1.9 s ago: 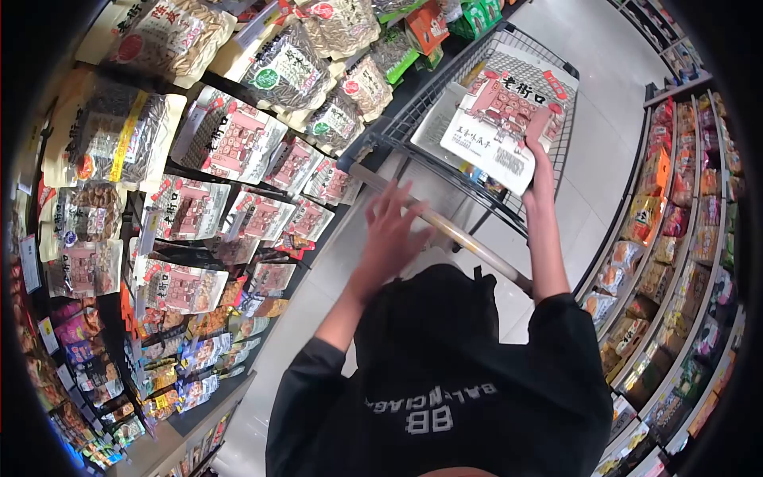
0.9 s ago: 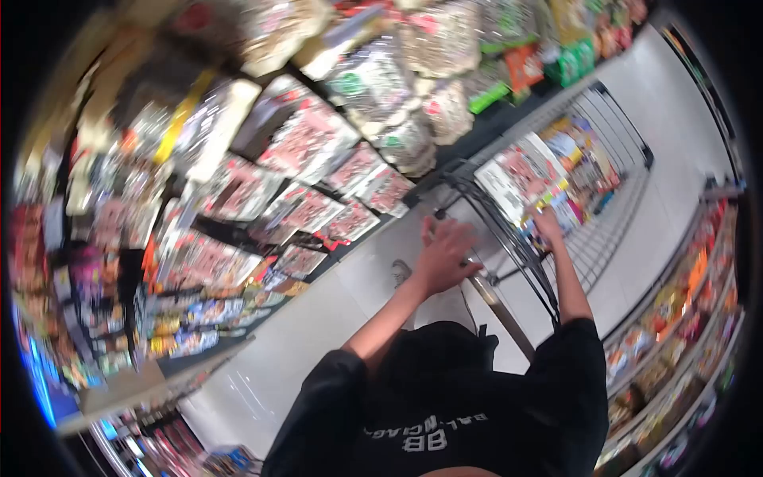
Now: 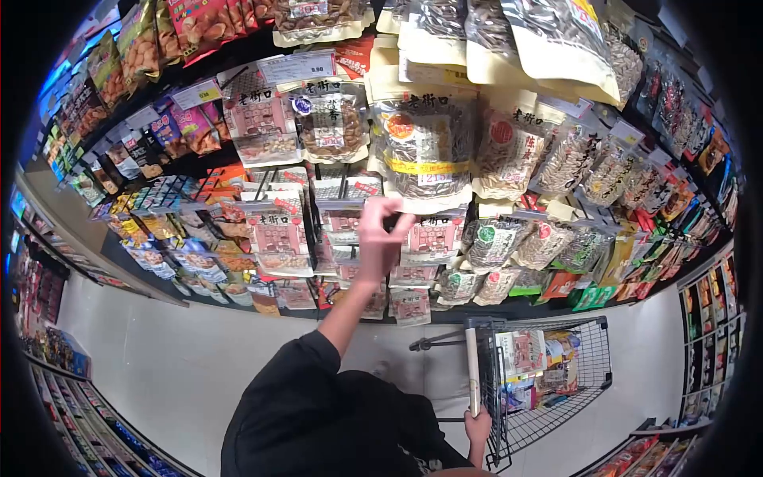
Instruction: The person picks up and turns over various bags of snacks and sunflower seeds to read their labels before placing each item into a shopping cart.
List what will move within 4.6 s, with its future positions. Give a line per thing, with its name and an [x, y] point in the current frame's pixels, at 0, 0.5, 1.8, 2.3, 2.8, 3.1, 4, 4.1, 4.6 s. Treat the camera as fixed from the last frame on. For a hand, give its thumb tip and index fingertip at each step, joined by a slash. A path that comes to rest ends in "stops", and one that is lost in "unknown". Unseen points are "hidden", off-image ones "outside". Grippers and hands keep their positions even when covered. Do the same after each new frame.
yellow-taped sunflower seed bag bundle: [423, 145] [422, 144] [422, 148] [411, 178] [477, 306] [482, 327] [481, 378] [483, 374] [475, 385]
wire shopping cart: [536, 376] [530, 374] [553, 388] [548, 378] [538, 404] stops
left hand: [415, 219]/[394, 197] [423, 183]/[375, 150] [424, 188]/[406, 156] [378, 208]/[374, 181] [447, 348]/[449, 311] [454, 371]/[455, 331] [450, 466]/[475, 434] [439, 455]/[463, 439] [443, 415]/[452, 370]
right hand: [468, 413]/[475, 411] [469, 410]/[476, 409] [472, 413]/[477, 410] [467, 412]/[475, 408] [491, 383]/[512, 359] [478, 386]/[518, 367] [478, 435]/[475, 394] [485, 434]/[475, 395] [486, 438]/[480, 394]

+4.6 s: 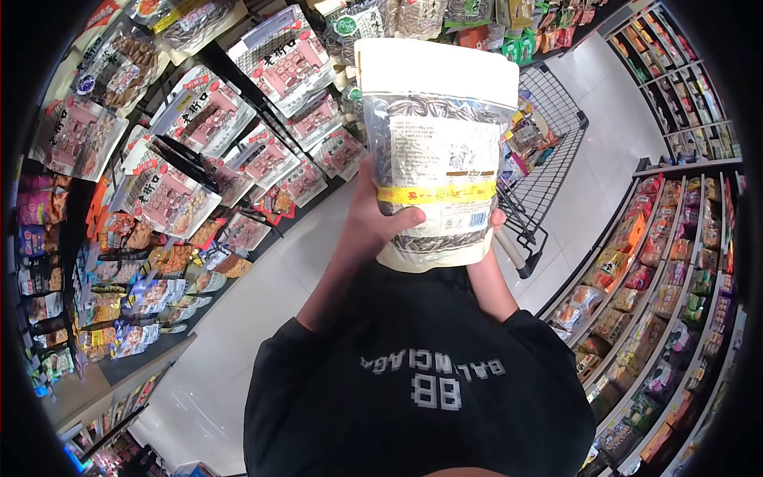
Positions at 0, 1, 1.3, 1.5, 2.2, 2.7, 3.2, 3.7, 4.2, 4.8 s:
yellow-taped sunflower seed bag bundle: [438, 155] [454, 154] [453, 153] [453, 151] [442, 150] [446, 144] [452, 99] [485, 128] [575, 136] [512, 164]
wire shopping cart: [531, 155] [531, 155] [531, 155] [531, 155] [531, 155] [531, 155] [531, 155] [531, 155] [557, 116] [547, 121]
left hand: [425, 212]/[393, 152] [439, 230]/[404, 157] [439, 225]/[404, 159] [441, 224]/[407, 159] [433, 199]/[405, 152] [428, 185]/[405, 147] [426, 156]/[424, 132] [424, 159]/[447, 153] [494, 161]/[484, 148] [488, 180]/[481, 167]
right hand: [502, 213]/[456, 167] [511, 225]/[472, 164] [512, 221]/[471, 164] [513, 219]/[468, 163] [503, 209]/[461, 168] [503, 204]/[465, 169] [464, 211]/[473, 150] [525, 167]/[513, 147] [585, 153]/[582, 150] [514, 178]/[519, 185]

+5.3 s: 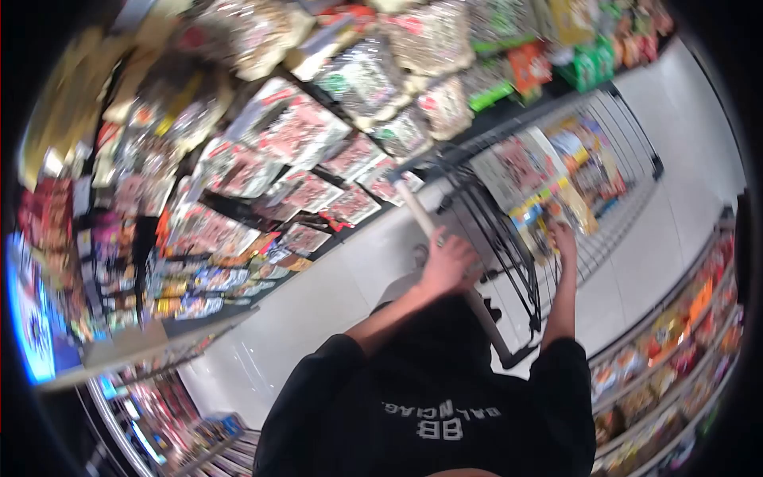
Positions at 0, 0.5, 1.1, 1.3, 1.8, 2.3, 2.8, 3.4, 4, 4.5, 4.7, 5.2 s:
cream seed bag with red label: [244, 30] [244, 30] [244, 30] [244, 30] [244, 28] [247, 26] [471, 133] [431, 153] [546, 187] [562, 200] [561, 198] [580, 200]
wire shopping cart: [546, 197] [529, 189] [547, 167] [551, 163] [576, 172] [600, 170] [599, 175] [623, 209] stops
left hand: [476, 271]/[473, 258] [438, 216]/[441, 206] [257, 167]/[258, 165] [207, 137]/[204, 136] [251, 48]/[243, 52] [237, 82]/[230, 61] [444, 174]/[440, 142] [426, 202]/[428, 163] [491, 257]/[488, 219] [506, 243]/[526, 219] [503, 245]/[522, 221] [522, 233]/[544, 227]
right hand: [551, 222]/[552, 226] [464, 252]/[477, 232] [497, 247]/[511, 249] [501, 243]/[516, 246] [506, 240]/[521, 235] [514, 242]/[526, 233] [519, 239]/[524, 231] [479, 263]/[496, 207] [571, 251]/[559, 223] [590, 262]/[574, 231] [591, 261]/[573, 229] [599, 275]/[589, 232]

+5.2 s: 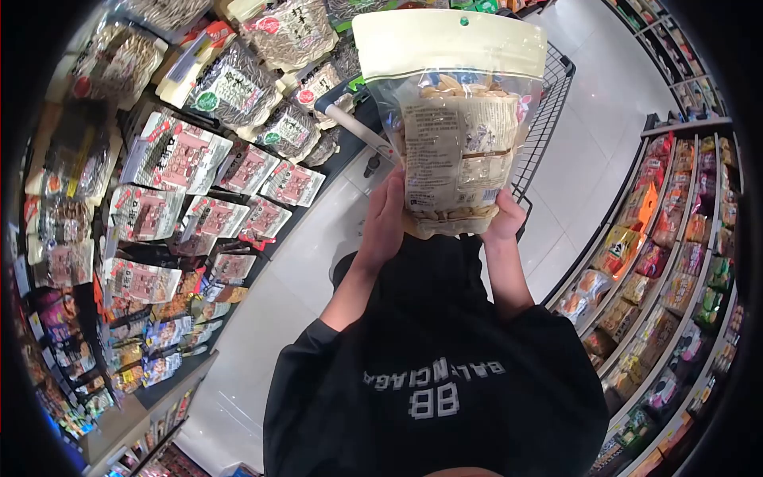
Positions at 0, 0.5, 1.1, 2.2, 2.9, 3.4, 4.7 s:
cream seed bag with red label: [453, 123] [470, 94] [500, 103] [549, 137] [504, 123] [478, 90] [478, 90]
wire shopping cart: [525, 125] [525, 125] [525, 125] [525, 125] [496, 85] [474, 86] [473, 67]
left hand: [394, 174]/[421, 163] [399, 153]/[428, 149] [417, 141]/[444, 142] [441, 189]/[444, 176] [442, 180]/[439, 173] [444, 183]/[438, 177] [235, 108]/[220, 115]
right hand: [505, 193]/[480, 155] [505, 190]/[482, 153] [509, 183]/[492, 156] [525, 172]/[515, 160] [492, 143]/[494, 144] [490, 131]/[489, 132] [476, 163]/[482, 152]

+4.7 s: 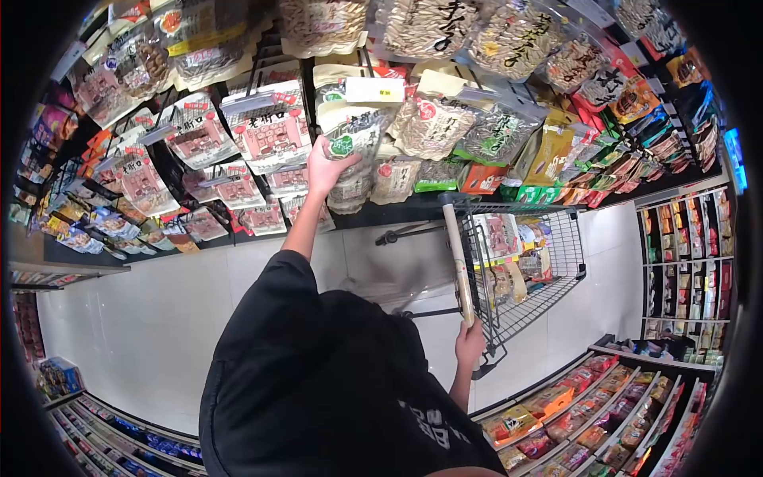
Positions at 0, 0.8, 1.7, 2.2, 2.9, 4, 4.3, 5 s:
seed bag with green label and red corner: [354, 129] [412, 229] [411, 236] [407, 243] [448, 275] [427, 266] [429, 267] [435, 265]
wire shopping cart: [515, 268] [479, 252] stops
left hand: [356, 155]/[338, 144] [400, 235]/[403, 225] [379, 214]/[397, 230] [382, 222]/[400, 234] [400, 263]/[410, 245] [402, 285]/[409, 260] [405, 286]/[413, 263] unknown
right hand: [464, 324]/[473, 319] [416, 285]/[431, 268] [411, 288]/[419, 277] [404, 295]/[420, 279] [462, 313]/[450, 285] [441, 315]/[438, 284] stops

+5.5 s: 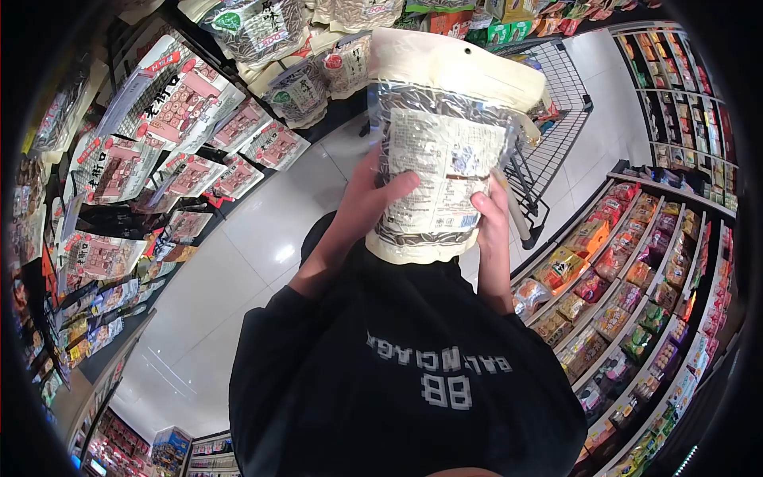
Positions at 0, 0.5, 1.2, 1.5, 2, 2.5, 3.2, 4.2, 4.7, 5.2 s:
seed bag with green label and red corner: [444, 147] [456, 136] [593, 145] [574, 129] [519, 130] [533, 123] [533, 123] [533, 123] [538, 127] [511, 110]
clear bag of pale seeds: hidden hidden hidden hidden hidden hidden hidden hidden [382, 22] [369, 47]
wire shopping cart: [539, 131] [539, 131] [539, 131] [539, 131] [581, 96] [574, 99] [557, 96] [548, 112] [531, 108] [531, 108]
left hand: [417, 175]/[415, 142] [454, 216]/[452, 162] [447, 156]/[447, 144] [493, 173]/[497, 146] [502, 173]/[500, 144] [506, 172]/[503, 141] outside unknown
right hand: [473, 192]/[467, 158] [470, 186]/[464, 160] [590, 166]/[593, 162] [571, 138]/[571, 140] [522, 135]/[513, 139] [546, 135]/[542, 141] [504, 172]/[505, 171] [504, 174]/[506, 169] [551, 133]/[550, 135] [522, 114]/[519, 110]

